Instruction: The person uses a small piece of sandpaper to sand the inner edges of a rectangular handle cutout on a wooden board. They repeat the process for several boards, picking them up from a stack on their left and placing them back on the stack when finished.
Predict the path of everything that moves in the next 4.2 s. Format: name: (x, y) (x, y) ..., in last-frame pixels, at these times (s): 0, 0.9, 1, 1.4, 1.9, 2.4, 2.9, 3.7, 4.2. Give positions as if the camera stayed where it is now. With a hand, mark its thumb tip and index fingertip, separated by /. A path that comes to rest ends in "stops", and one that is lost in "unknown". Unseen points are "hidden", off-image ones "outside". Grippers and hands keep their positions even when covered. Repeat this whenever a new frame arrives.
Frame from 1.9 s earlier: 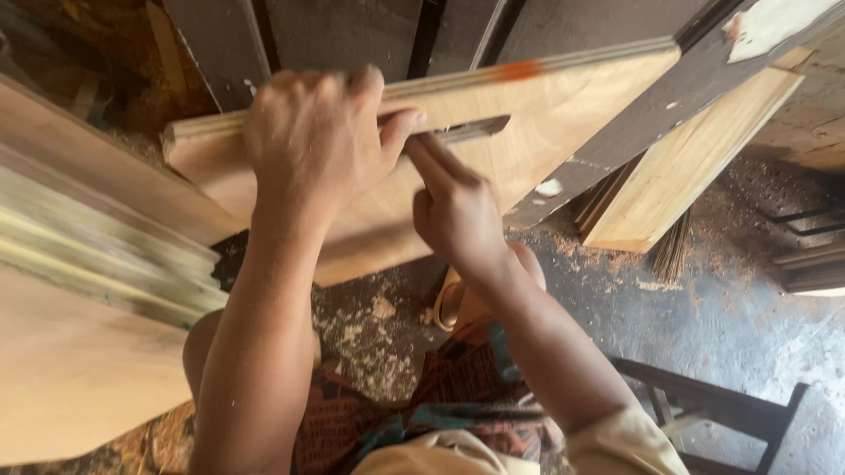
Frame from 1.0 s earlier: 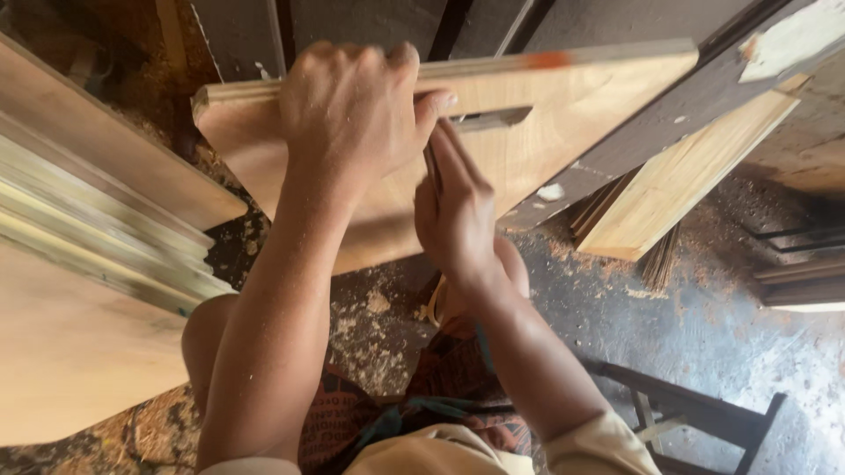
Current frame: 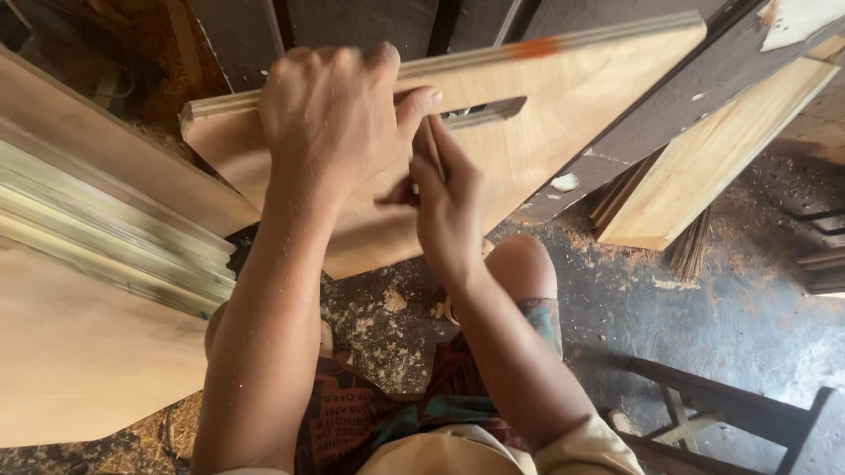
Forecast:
small folded brown sandpaper: (432, 148) (451, 149) (446, 158) (434, 126) (419, 155) (425, 125) (424, 144) (446, 127) (474, 130)
left hand: (428, 85)/(371, 74) (433, 74)/(373, 53) (429, 79)/(370, 66) (432, 85)/(369, 79) (429, 88)/(368, 86) (426, 83)/(361, 69) (423, 83)/(360, 69) (428, 95)/(374, 64) (425, 97)/(369, 84)
right hand: (418, 159)/(414, 116) (454, 171)/(455, 127) (447, 175)/(445, 131) (432, 144)/(426, 122) (436, 173)/(417, 154) (445, 181)/(423, 147) (412, 160)/(421, 109) (484, 118)/(449, 111) (501, 114)/(481, 106)

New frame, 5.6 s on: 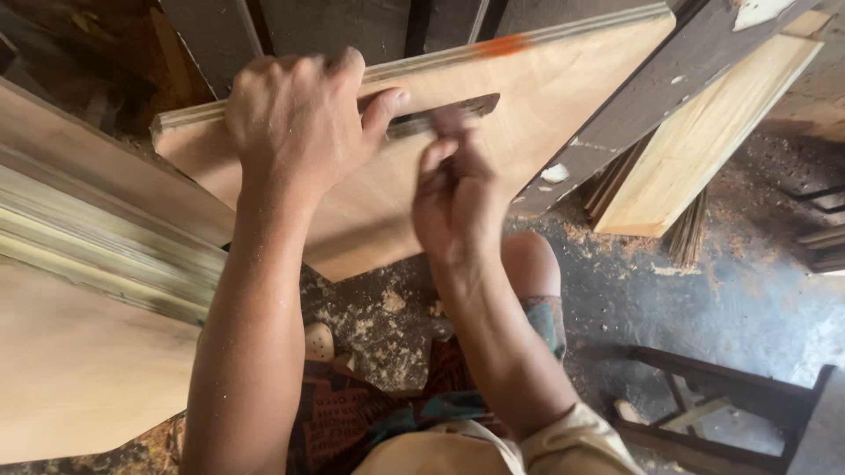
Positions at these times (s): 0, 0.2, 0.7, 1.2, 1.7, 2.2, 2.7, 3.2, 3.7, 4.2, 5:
plywood board with handle cutout and orange mark: (389, 154) (387, 147) (389, 147) (387, 148) (386, 147) (388, 150) (387, 142) (389, 146) (391, 135) (386, 135) (371, 153)
small folded brown sandpaper: (450, 125) (484, 106) (468, 109) (484, 107) (482, 106) (443, 118) (408, 137) (404, 139) (409, 129) (403, 132) (441, 114)
left hand: (398, 88)/(342, 68) (399, 83)/(342, 76) (402, 83)/(343, 76) (401, 84)/(344, 67) (400, 83)/(338, 79) (403, 83)/(346, 67) (403, 76)/(340, 75) (404, 78)/(346, 67) (402, 83)/(344, 61) (402, 73)/(341, 65) (386, 83)/(334, 53)
right hand: (475, 125)/(451, 100) (479, 121)/(457, 99) (470, 128)/(448, 110) (488, 123)/(463, 99) (485, 127)/(467, 102) (452, 127)/(427, 107) (386, 140)/(394, 104) (389, 148)/(392, 112) (396, 144)/(403, 103) (393, 145)/(400, 101) (469, 148)/(429, 103)

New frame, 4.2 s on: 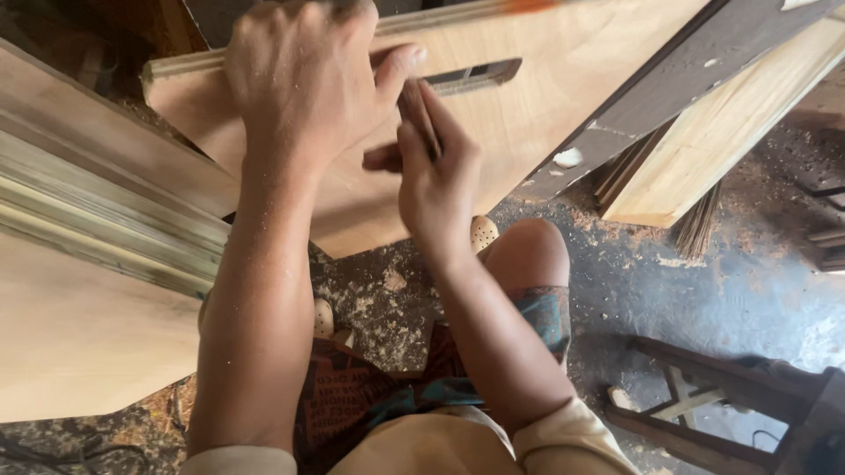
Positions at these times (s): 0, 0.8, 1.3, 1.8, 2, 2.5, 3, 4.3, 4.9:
plywood board with handle cutout and orange mark: (400, 119) (384, 138) (381, 134) (373, 133) (362, 166) (271, 185) (258, 187) (275, 204) (279, 205)
small folded brown sandpaper: (419, 116) (458, 98) (417, 99) (419, 100) (380, 145) (289, 149) (279, 156) (371, 158) (361, 163)
left hand: (420, 52)/(354, 42) (402, 63)/(347, 29) (410, 55)/(345, 46) (390, 73)/(318, 74) (377, 115)/(300, 110) (267, 125)/(204, 140) (261, 111)/(186, 135) (276, 144)/(204, 113) (279, 133)/(204, 128)
right hand: (408, 131)/(416, 82) (486, 135)/(446, 86) (441, 143)/(413, 107) (417, 158)/(413, 114) (380, 184)/(381, 150) (302, 211)/(294, 152) (303, 197)/(274, 157) (393, 206)/(369, 155) (382, 216)/(361, 155)

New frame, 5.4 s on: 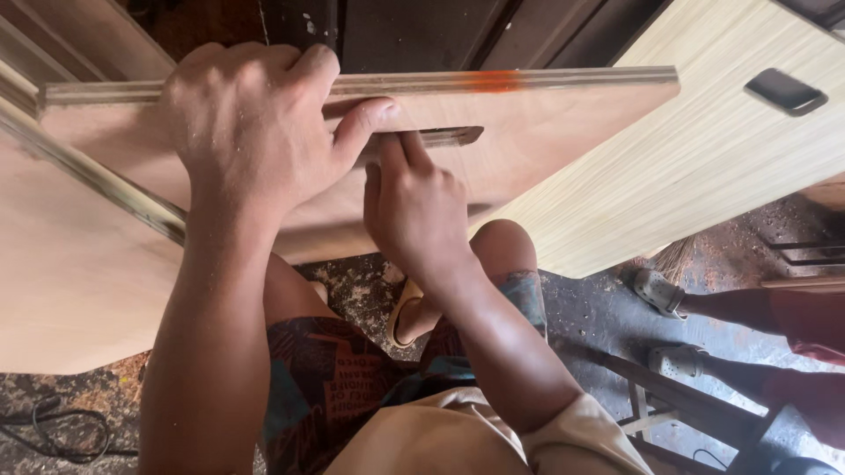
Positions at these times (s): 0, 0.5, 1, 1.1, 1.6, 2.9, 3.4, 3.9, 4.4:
plywood board with handle cutout and orange mark: (363, 161) (370, 161) (356, 163) (355, 150) (354, 161) (387, 187) (358, 160) (359, 163) (353, 139)
small folded brown sandpaper: (392, 142) (382, 147) (379, 138) (384, 124) (381, 139) (376, 136) (381, 128) (441, 131) (360, 121)
left hand: (386, 101)/(313, 83) (383, 107)/(324, 75) (381, 99)/(314, 65) (386, 91)/(313, 72) (376, 100)/(310, 80) (381, 90)/(317, 75) (360, 86)/(299, 80) (377, 92)/(305, 63) (362, 86)/(294, 62)
right hand: (394, 205)/(391, 147) (376, 191)/(371, 146) (389, 177)/(375, 142) (392, 171)/(380, 147) (390, 182)/(378, 140) (388, 161)/(373, 148) (402, 166)/(382, 136) (434, 161)/(406, 135) (376, 166)/(362, 152)

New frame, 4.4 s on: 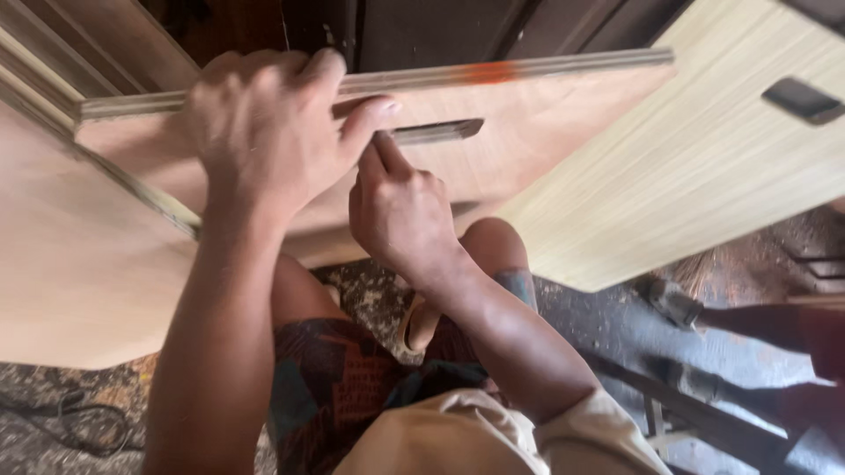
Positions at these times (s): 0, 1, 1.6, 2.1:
plywood board with handle cutout and orange mark: (372, 158) (361, 172) stops
small folded brown sandpaper: (378, 142) (438, 146) (423, 171) (431, 157)
left hand: (381, 112)/(321, 93) (363, 118)/(303, 94) (406, 209)/(405, 133) (437, 194)/(408, 126)
right hand: (393, 182)/(380, 170) (453, 167)/(433, 141) (420, 204)/(417, 136) (511, 126)/(488, 118)

